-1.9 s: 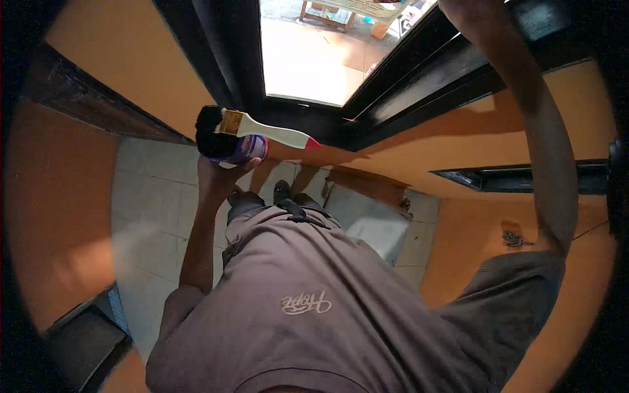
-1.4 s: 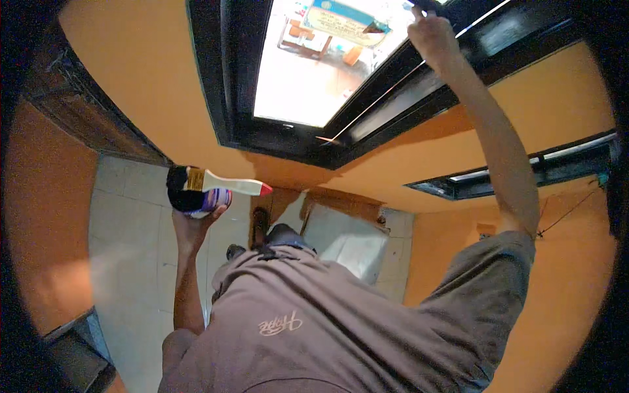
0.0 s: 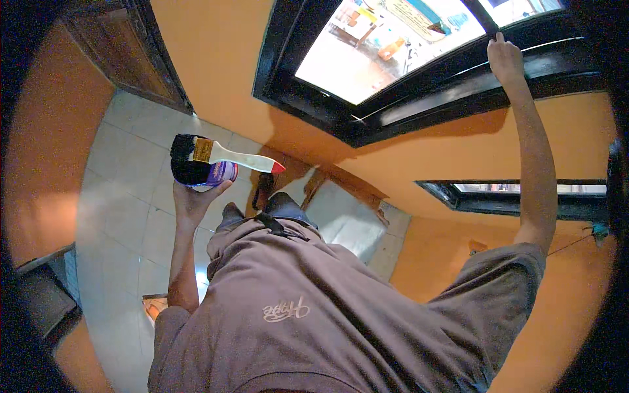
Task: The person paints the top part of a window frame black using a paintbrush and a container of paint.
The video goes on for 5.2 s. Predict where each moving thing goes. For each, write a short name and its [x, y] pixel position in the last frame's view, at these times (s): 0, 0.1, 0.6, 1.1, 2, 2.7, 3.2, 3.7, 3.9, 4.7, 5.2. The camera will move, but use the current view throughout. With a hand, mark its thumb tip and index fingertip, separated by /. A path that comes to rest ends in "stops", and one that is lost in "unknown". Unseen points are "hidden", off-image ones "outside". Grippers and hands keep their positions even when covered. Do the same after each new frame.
purple paint can: [204, 172] [205, 176] [205, 176] [209, 178] [222, 178] [234, 173] [220, 162] [243, 121] [262, 95] [296, 56] [299, 69]
paintbrush with red-tipped white handle: [227, 155] [226, 160] [227, 162] [232, 164] [247, 166] [261, 163] [245, 151] [273, 112] [297, 90] hidden hidden
black-framed window sash: [408, 29] [407, 31] [397, 36] [414, 21] [407, 35] [400, 49] outside outside stops
left hand: [228, 180]/[204, 155] [227, 184]/[204, 158] [228, 187]/[205, 160] [230, 186]/[211, 161] [243, 188]/[224, 162] [255, 188]/[239, 164] [241, 176]/[227, 152] [266, 141]/[252, 100] [282, 119]/[270, 80] [303, 70]/[290, 52] [312, 90]/[292, 65]
right hand: [496, 47]/[499, 49] [497, 46]/[501, 49] [495, 42]/[498, 44] [500, 47]/[502, 49] [499, 45]/[501, 46] [508, 65]/[509, 65] [481, 45]/[487, 41] [360, 98]/[364, 101] [320, 118]/[329, 105] unknown

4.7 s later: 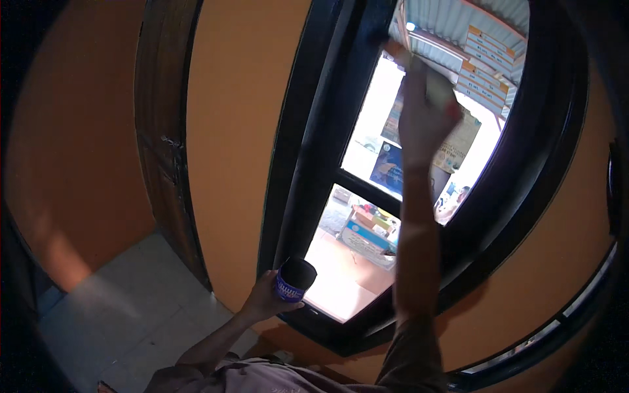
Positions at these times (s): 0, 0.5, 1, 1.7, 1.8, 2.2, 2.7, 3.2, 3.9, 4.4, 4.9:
purple paint can: [294, 280] [296, 290] [300, 293] [292, 300] [290, 299] [292, 302] [289, 299] [291, 303] [297, 309] [290, 315] [292, 314]
paintbrush with red-tipped white handle: [412, 66] [375, 71] [378, 83] [384, 44] [362, 107] outside [374, 90] outside outside [381, 71] [329, 199]
left hand: [296, 294]/[291, 274] [302, 311]/[292, 286] [303, 313]/[293, 287] [295, 316]/[287, 293] [296, 317]/[285, 291] [297, 323]/[286, 296] [294, 321]/[288, 294] [297, 324]/[286, 296] [298, 330]/[289, 301] stops
right hand: [411, 72]/[417, 73] [367, 58]/[374, 63] [367, 79]/[374, 80] [380, 40]/[387, 44] [354, 96]/[363, 97] outside [365, 80]/[368, 85] outside outside [374, 69]/[376, 72] [331, 203]/[332, 196]

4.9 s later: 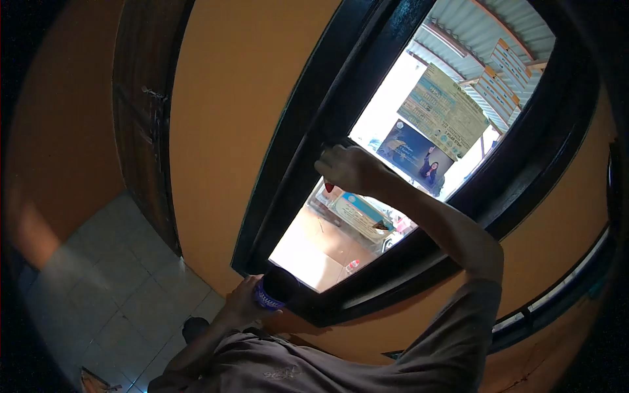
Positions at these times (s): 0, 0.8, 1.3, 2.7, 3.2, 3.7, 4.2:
purple paint can: [275, 289] [268, 293] [274, 294] [290, 242] [296, 244] [297, 238] [296, 242]
paintbrush with red-tipped white handle: [327, 165] [317, 179] [376, 44] outside hidden outside outside
left hand: [281, 310]/[268, 275] [275, 316]/[260, 280] [280, 317]/[268, 283] [295, 263]/[288, 232] [297, 266]/[292, 237] [298, 259]/[288, 224] [299, 265]/[289, 232]
right hand: [329, 169]/[331, 163] [320, 181]/[322, 174] [372, 52]/[375, 58] outside unknown

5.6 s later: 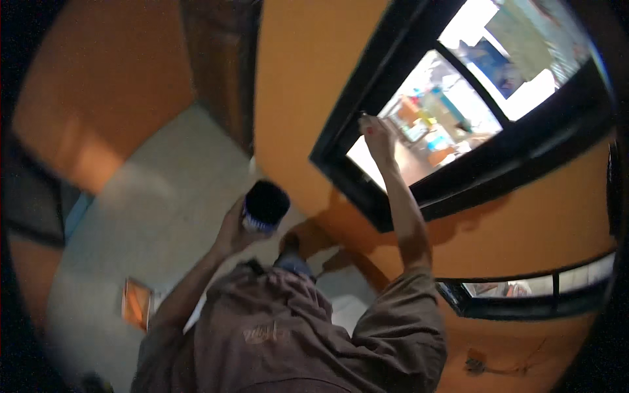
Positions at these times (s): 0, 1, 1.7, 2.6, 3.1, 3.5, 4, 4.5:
purple paint can: [264, 207] [229, 234] [231, 231] [237, 223] [251, 209] [273, 165] [290, 154] [291, 151]
paintbrush with red-tipped white handle: [366, 120] [244, 254] [246, 241] [285, 225] [482, 77] hidden hidden outside
left hand: [274, 228]/[263, 194] [235, 238]/[207, 210] [232, 236]/[212, 209] [247, 238]/[224, 206] [262, 222]/[243, 192] [288, 176]/[266, 154] [304, 165]/[281, 144] [301, 162]/[284, 142]
right hand: [365, 119]/[367, 121] [248, 260]/[240, 245] [249, 239]/[249, 233] [317, 220]/[308, 219] [492, 96]/[487, 92] unknown

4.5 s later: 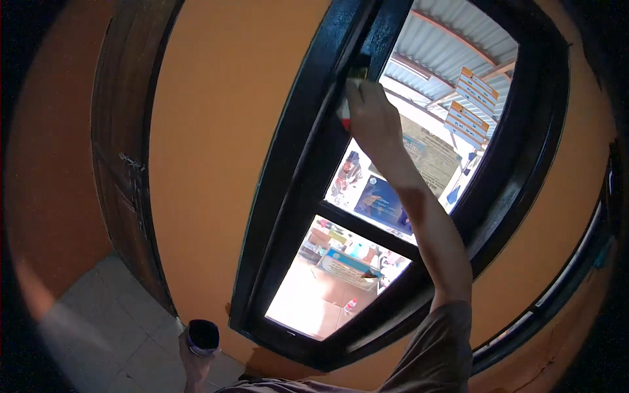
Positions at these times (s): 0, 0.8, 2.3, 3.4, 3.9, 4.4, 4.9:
purple paint can: [202, 337] [206, 341] [203, 342] [220, 354] [224, 356] stops
paintbrush with red-tipped white handle: [352, 90] [379, 17] [365, 83] [354, 133] [331, 188] [305, 214] [302, 203]
left hand: [216, 348]/[194, 328] [225, 349]/[196, 331] [232, 352]/[197, 324] [218, 355]/[211, 340] [238, 363]/[211, 339] [240, 365]/[219, 339] [238, 364]/[220, 342]
right hand: [353, 100]/[355, 75] [376, 25]/[379, 5] [365, 89]/[368, 65] [346, 151]/[350, 123] [330, 196]/[328, 171] [300, 223]/[303, 200] [295, 219]/[298, 194]

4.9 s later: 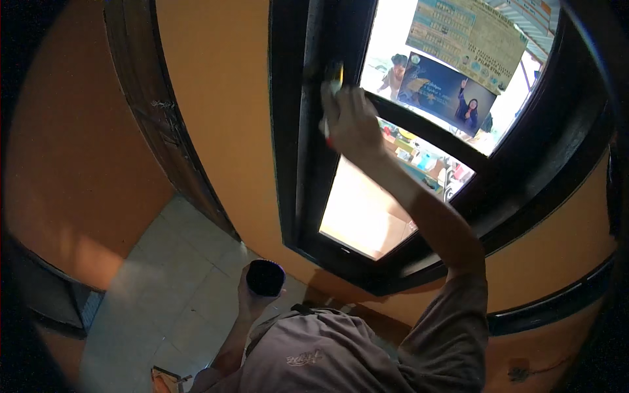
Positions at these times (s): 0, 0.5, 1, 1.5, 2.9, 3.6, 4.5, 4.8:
purple paint can: [265, 279] [271, 279] [274, 281] [247, 297] [243, 309] [243, 314] stops
paintbrush with red-tipped white handle: [331, 96] [333, 82] [335, 89] [328, 126] [328, 141] [329, 161] [330, 177] [313, 214]
left hand: [277, 286]/[261, 263] [262, 273]/[270, 264] [271, 276]/[276, 266] [241, 296]/[245, 283] [265, 321]/[237, 289] [264, 326]/[238, 293] stops
right hand: [327, 116]/[324, 86] [328, 101]/[331, 75] [329, 113]/[330, 84] [323, 139]/[325, 116] [322, 130]/[327, 121] [317, 167]/[324, 152] [319, 176]/[321, 161] [310, 215]/[311, 204]

